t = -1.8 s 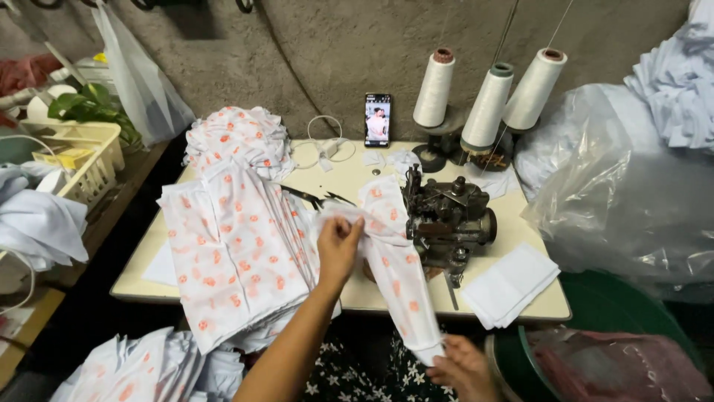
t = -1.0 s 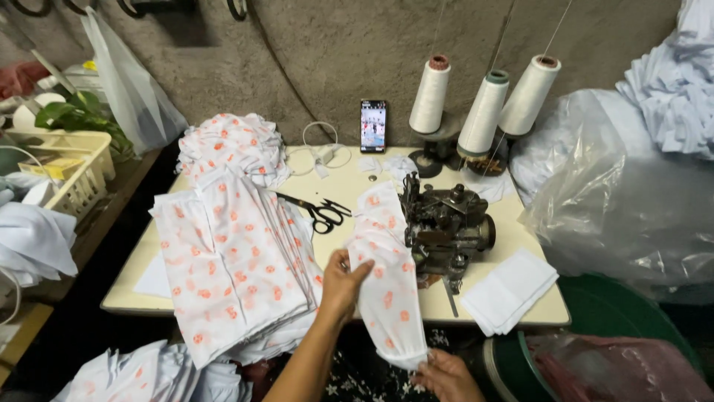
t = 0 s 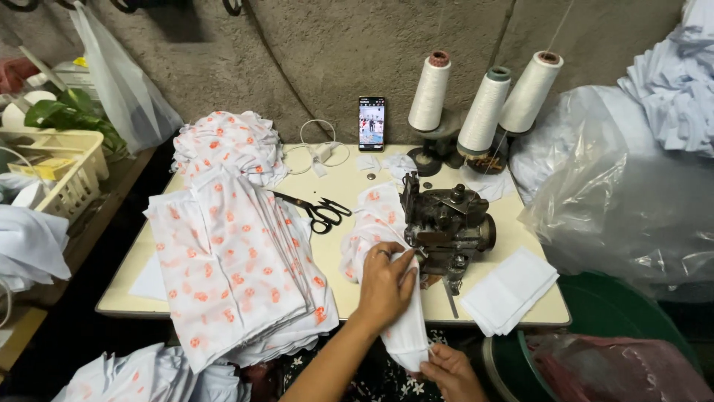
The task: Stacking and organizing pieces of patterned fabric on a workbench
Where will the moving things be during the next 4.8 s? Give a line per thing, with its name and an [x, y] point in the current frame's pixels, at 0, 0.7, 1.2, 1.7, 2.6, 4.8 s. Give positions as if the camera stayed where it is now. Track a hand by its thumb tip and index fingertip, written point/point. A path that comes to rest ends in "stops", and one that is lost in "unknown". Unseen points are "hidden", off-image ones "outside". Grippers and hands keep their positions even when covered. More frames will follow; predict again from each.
white baby pants with orange print: [379, 248] [380, 234] [382, 241] [383, 232] [342, 260] [317, 383]
left hand: [415, 268]/[413, 249] [413, 265]/[413, 249] [397, 237]/[397, 230] [393, 196]/[384, 192] [328, 228]/[329, 218] unknown
right hand: [420, 364]/[417, 357] [404, 326]/[406, 323] [410, 300]/[418, 302] [411, 275]/[409, 264] [399, 280]/[409, 269] [392, 365]/[379, 370]

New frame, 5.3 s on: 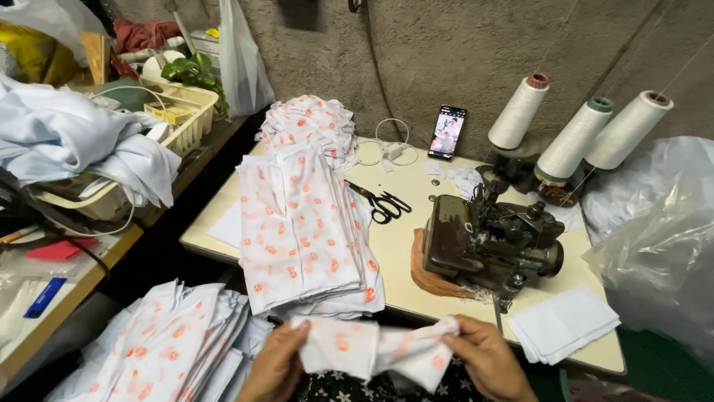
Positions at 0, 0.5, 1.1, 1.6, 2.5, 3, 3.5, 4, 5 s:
white baby pants with orange print: [374, 348] [340, 356] [272, 120] [284, 219] [287, 224] stops
left hand: [313, 327]/[327, 327] [251, 354]/[247, 320] [194, 96]/[172, 86] [256, 287]/[252, 280] [342, 289]/[341, 273] [341, 276]/[339, 275] [342, 280]/[340, 276] [349, 281]/[345, 272] [342, 282]/[341, 280]
right hand: [440, 341]/[430, 331] [444, 346]/[456, 295] [352, 78]/[358, 50] [345, 264]/[343, 248] [358, 273]/[361, 270] [360, 279]/[357, 274] [352, 278]/[351, 276] [352, 280]/[349, 277] [354, 286]/[358, 285]

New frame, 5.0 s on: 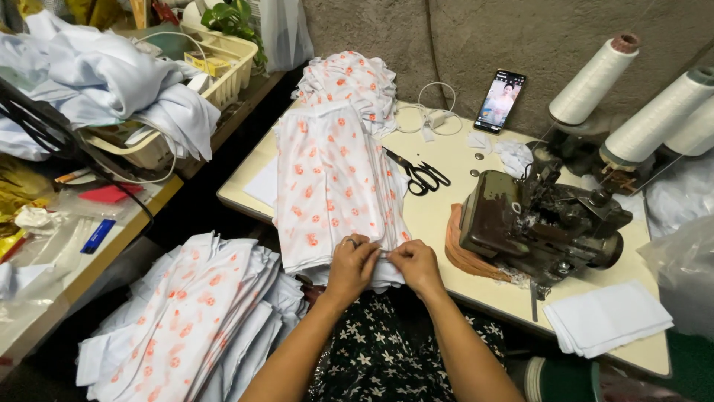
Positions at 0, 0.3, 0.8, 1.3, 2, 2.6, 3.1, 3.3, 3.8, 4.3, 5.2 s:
left hand: [378, 251]/[377, 249] [382, 260]/[379, 250] [367, 242]/[366, 240] [375, 252]/[374, 248] [378, 251]/[377, 248] [375, 254]/[376, 249] [372, 249]/[372, 245] [372, 250]/[375, 246] [368, 250]/[373, 246] [376, 247]/[374, 246] [378, 252]/[373, 245]
right hand: [388, 256]/[392, 256] [388, 249]/[390, 251] [399, 251]/[394, 245] [400, 253]/[387, 240] [381, 247]/[384, 250] [388, 249]/[389, 248] [388, 249]/[389, 248] [388, 249]/[389, 249] [401, 249]/[392, 245] [392, 243]/[394, 247] [390, 247]/[390, 245]

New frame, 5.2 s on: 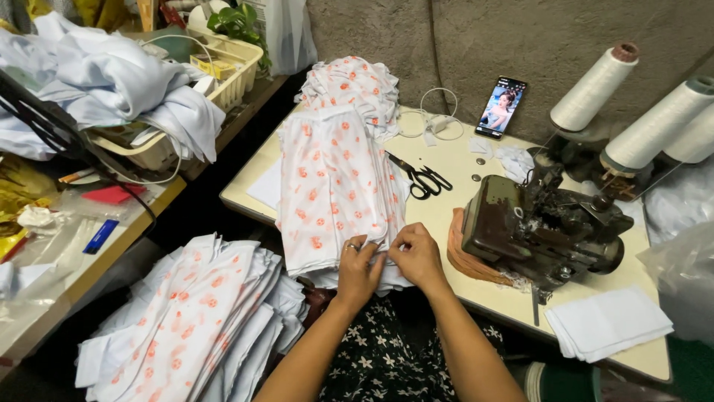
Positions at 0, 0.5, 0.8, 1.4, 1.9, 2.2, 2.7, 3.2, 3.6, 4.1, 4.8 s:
left hand: [382, 255]/[377, 249] [366, 248]/[374, 251] [379, 260]/[380, 242] [376, 250]/[378, 244] [375, 248]/[372, 246] [362, 248]/[367, 251] [379, 256]/[379, 250] [379, 244]/[377, 246] [388, 261]/[383, 251] [364, 246]/[365, 245] [382, 250]/[381, 250]
right hand: [393, 250]/[393, 249] [397, 251]/[400, 255] [401, 251]/[401, 256] [400, 232]/[399, 234] [396, 239]/[397, 239] [392, 241]/[396, 234] [391, 251]/[394, 250] [391, 256]/[395, 246] [390, 254]/[395, 237] [402, 249]/[404, 249] [397, 263]/[399, 265]

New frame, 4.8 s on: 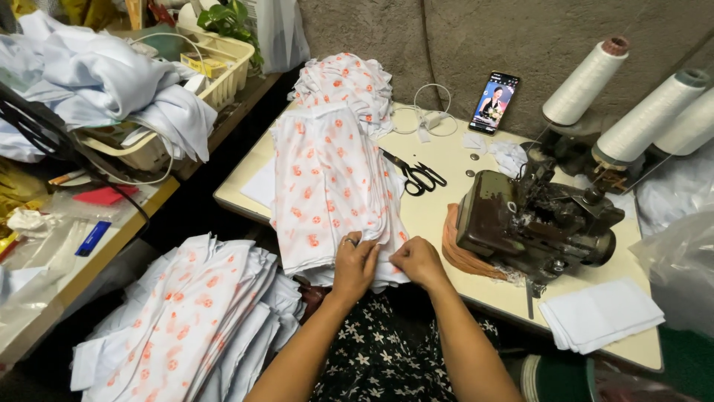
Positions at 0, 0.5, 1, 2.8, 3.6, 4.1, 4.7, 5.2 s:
white baby pants with orange print: hidden hidden hidden [366, 74] [479, 281] [501, 338] [505, 313] [503, 313]
left hand: [377, 246]/[376, 246] [377, 250]/[376, 246] [367, 241]/[364, 238] [390, 71]/[385, 79] [482, 335]/[502, 240] [471, 302]/[483, 286] [458, 271]/[468, 267] [470, 279]/[462, 267]
right hand: [392, 258]/[395, 261] [393, 236]/[392, 241] [399, 247]/[401, 237] [416, 264]/[406, 261] [493, 254]/[506, 225] [574, 332]/[551, 325] [579, 314]/[556, 299] [603, 278]/[593, 263]

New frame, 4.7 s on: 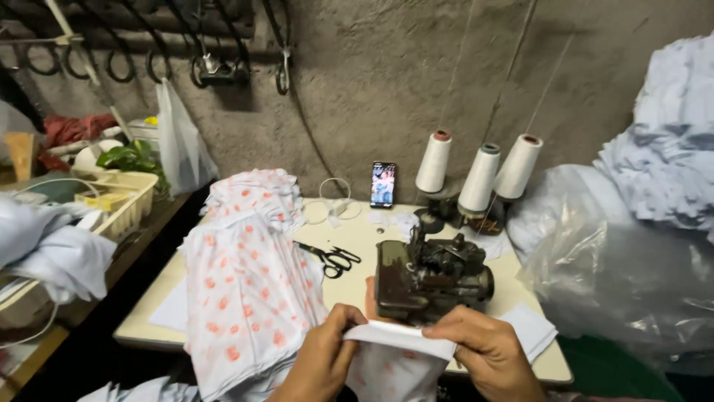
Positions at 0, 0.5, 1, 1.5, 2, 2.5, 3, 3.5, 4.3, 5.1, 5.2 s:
white baby pants with orange print: [399, 360] [397, 359] [387, 370] [369, 360] [356, 346] [360, 334] [367, 336] [390, 371] [402, 364] [401, 352] [401, 348]
left hand: [358, 334]/[365, 328] [355, 337]/[347, 328] [420, 319]/[414, 308] [397, 306]/[407, 287] [350, 272]/[352, 267] [338, 265]/[342, 259] [350, 267]/[353, 262] [409, 289]/[406, 287] [411, 305]/[418, 285] [419, 300]/[419, 286] [420, 301]/[421, 286]
right hand: [449, 341]/[428, 333] [467, 306]/[456, 295] [426, 302]/[423, 301] [378, 343]/[390, 337] [385, 353]/[383, 349] [394, 347]/[395, 345] [403, 348]/[407, 347] outside outside [416, 386]/[417, 386] [416, 379]/[415, 378]

